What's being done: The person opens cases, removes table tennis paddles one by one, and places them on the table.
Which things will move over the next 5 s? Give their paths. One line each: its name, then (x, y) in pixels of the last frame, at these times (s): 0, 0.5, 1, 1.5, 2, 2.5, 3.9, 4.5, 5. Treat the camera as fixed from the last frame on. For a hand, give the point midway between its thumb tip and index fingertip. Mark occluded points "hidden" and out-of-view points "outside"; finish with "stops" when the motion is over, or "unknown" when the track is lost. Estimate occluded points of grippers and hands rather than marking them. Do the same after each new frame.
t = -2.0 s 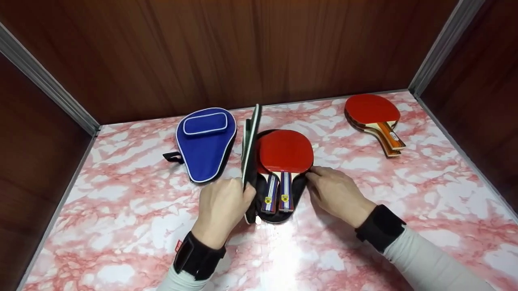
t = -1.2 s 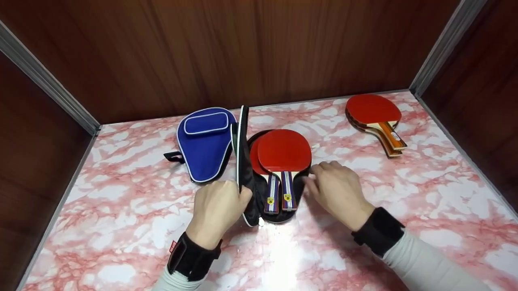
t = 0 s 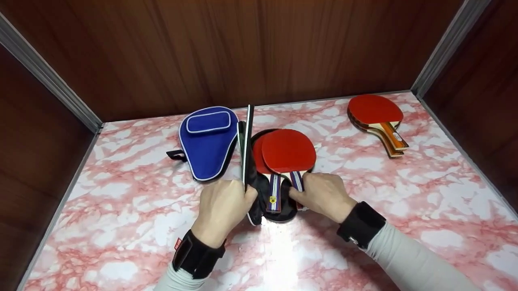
red paddle with purple striped handle: (291, 159) (297, 154) (309, 140) (321, 126) (325, 127) (325, 128) (330, 132) stops
red paddle with purple striped handle: (262, 165) (262, 165) (262, 165) (262, 165) (262, 165) (262, 165) (262, 165) (287, 161) (286, 161)
right hand: (304, 191) (323, 178) (333, 164) (338, 147) (339, 147) (339, 149) (298, 176) (279, 194) (279, 193)

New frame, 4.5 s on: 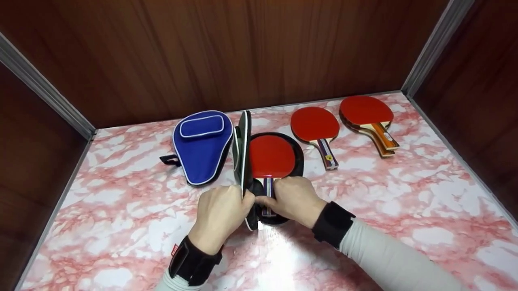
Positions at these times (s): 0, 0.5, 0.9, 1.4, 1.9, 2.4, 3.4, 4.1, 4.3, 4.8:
green paddle case: (251, 171) (251, 171) (251, 171) (253, 175) (258, 177) (265, 173) stops
red paddle with purple striped handle: (270, 164) (271, 164) (271, 164) (272, 163) (278, 158) (293, 137) (316, 124) stops
right hand: (272, 196) (273, 196) (275, 195) (290, 191) (304, 175) (318, 162) (333, 143) (334, 147) stops

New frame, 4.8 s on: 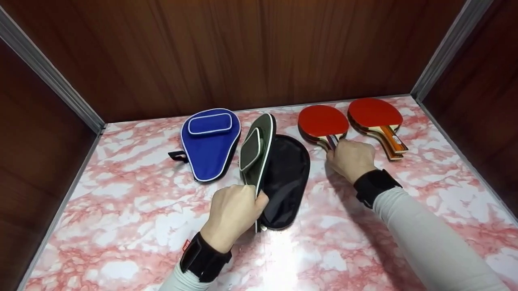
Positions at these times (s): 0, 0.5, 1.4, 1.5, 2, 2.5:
green paddle case: (274, 171) (276, 168) (279, 174) (279, 176) (279, 180) (278, 161)
left hand: (258, 198) (280, 197) (294, 211) (292, 218) (295, 224) (294, 198)
right hand: (341, 152) (346, 158) (334, 166) (330, 168) (310, 178) (314, 175)

